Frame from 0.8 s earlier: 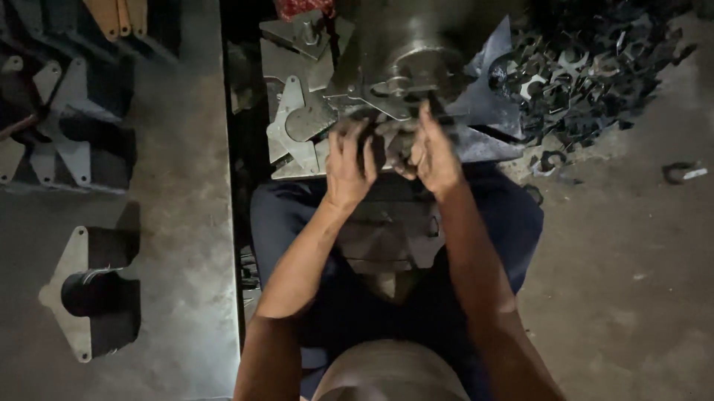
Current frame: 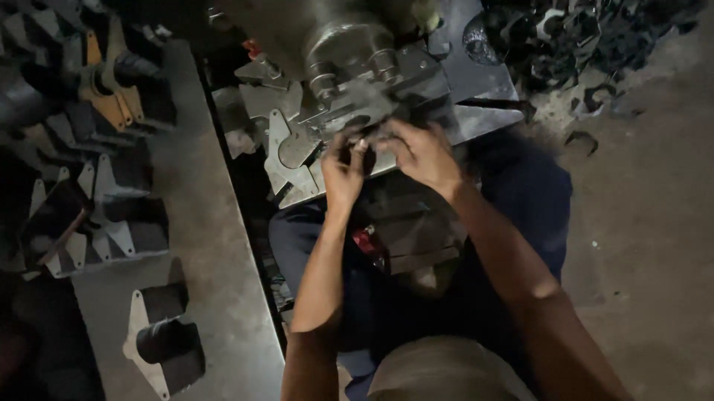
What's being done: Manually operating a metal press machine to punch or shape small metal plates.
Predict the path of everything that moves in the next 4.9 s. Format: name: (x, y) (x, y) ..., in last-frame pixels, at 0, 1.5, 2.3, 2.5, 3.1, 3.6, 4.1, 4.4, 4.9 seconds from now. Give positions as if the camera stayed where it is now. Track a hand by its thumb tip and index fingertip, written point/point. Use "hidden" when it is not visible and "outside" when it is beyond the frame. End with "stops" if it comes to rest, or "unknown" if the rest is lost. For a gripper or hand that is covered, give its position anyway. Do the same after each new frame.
gray notched metal plate: (369, 105) (395, 88) hidden hidden hidden hidden hidden hidden hidden
gray notched metal plate: (277, 158) (255, 173) (344, 125) (346, 125) (348, 127) (362, 129) (327, 154) (355, 135) (374, 105)
left hand: (360, 141)/(358, 130) (262, 162)/(256, 161) (338, 122)/(340, 137) (336, 120)/(342, 145) (348, 148)/(351, 153) (349, 149)/(334, 132) (334, 156)/(335, 150) (358, 151)/(361, 145) (364, 164)/(363, 153)
right hand: (386, 139)/(380, 130) (398, 105)/(397, 80) (368, 142)/(365, 151) (368, 136)/(368, 147) (368, 139)/(369, 150) (414, 103)/(384, 123) (395, 146)/(379, 149) (380, 170)/(370, 164) (381, 143)/(370, 125)

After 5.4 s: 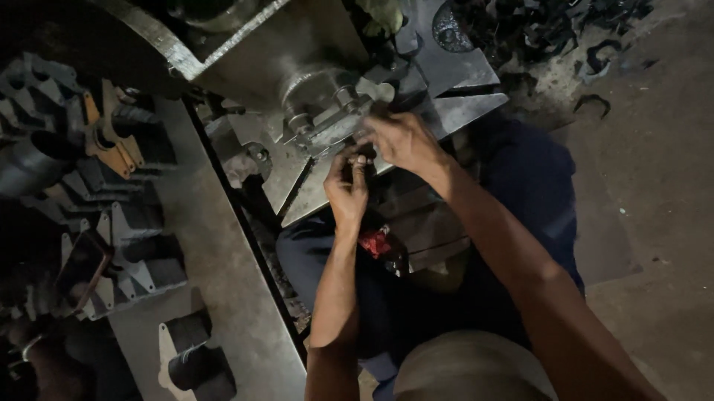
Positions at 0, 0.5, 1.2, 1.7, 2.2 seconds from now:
gray notched metal plate: (363, 98) (371, 96) (447, 75) hidden hidden
left hand: (361, 157)/(359, 147) (365, 154)/(363, 145) (368, 142)/(368, 138) (382, 136)/(374, 126) (458, 156)/(462, 146)
right hand: (375, 133)/(364, 117) (386, 104)/(380, 93) (462, 45)/(452, 64) (406, 96)/(409, 104) (362, 386)/(326, 380)

